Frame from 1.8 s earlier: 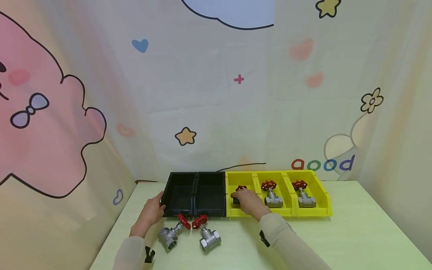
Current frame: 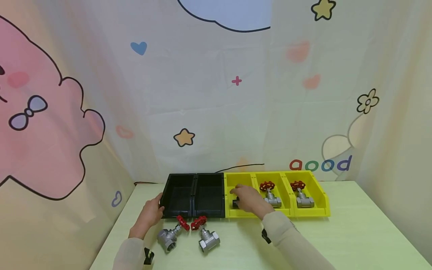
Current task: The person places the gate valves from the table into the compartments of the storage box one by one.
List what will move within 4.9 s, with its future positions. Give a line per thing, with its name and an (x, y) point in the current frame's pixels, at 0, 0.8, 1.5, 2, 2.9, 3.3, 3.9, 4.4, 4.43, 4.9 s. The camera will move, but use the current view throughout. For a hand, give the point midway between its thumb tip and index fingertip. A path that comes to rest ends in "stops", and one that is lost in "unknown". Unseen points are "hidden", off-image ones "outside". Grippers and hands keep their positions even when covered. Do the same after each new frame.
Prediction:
right hand: (234, 194) (241, 187) (263, 182) (284, 180) (312, 186) (316, 189) stops

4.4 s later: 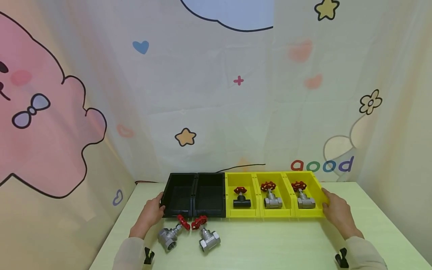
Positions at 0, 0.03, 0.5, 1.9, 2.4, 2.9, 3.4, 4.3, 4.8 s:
left hand: (169, 195) (169, 195) (170, 195) (195, 199) (205, 210) (215, 222) (215, 230) (217, 233) (217, 234)

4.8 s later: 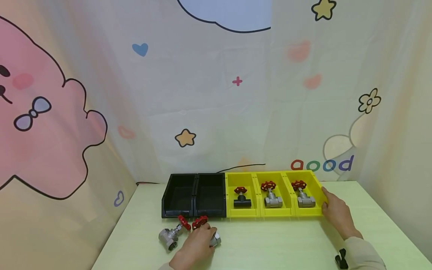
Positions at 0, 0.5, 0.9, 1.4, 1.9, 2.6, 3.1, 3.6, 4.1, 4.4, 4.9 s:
silver gate valve with red handwheel: (207, 234) (207, 234) (206, 234) (204, 229) (201, 218) (202, 206) (204, 197) (206, 192) (207, 192) stops
left hand: (217, 233) (216, 235) (215, 236) (211, 231) (208, 220) (209, 209) (211, 200) (213, 195) stops

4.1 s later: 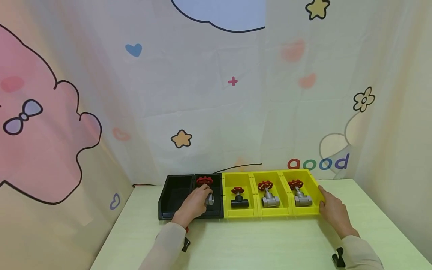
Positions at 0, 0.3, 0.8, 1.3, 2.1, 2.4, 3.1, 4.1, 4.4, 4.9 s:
left hand: (212, 195) (212, 195) (214, 196) (215, 196) (216, 198) (216, 198) (217, 197) (216, 194) (216, 198) (210, 207)

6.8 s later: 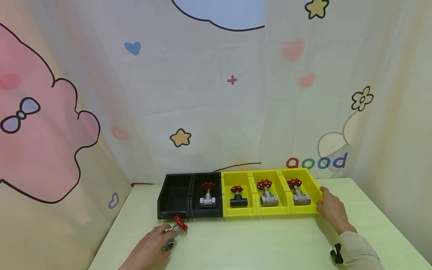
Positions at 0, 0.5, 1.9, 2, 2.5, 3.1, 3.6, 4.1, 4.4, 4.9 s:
silver gate valve with red handwheel: (170, 234) (170, 234) (170, 234) (170, 234) (170, 236) (168, 229) (166, 224) (163, 222) (164, 220) (166, 214)
left hand: (181, 236) (181, 239) (177, 242) (176, 242) (175, 243) (173, 236) (170, 229) (168, 228) (168, 225) (170, 219)

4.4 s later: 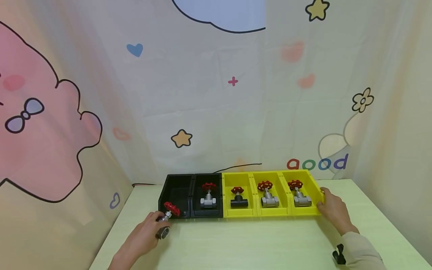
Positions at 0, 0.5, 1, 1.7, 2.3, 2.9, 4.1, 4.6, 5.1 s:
silver gate valve with red handwheel: (165, 220) (167, 214) (169, 207) (170, 201) (173, 196) (176, 192) (178, 196) stops
left hand: (169, 225) (171, 219) (174, 212) (176, 204) (180, 200) (183, 196) (185, 196) stops

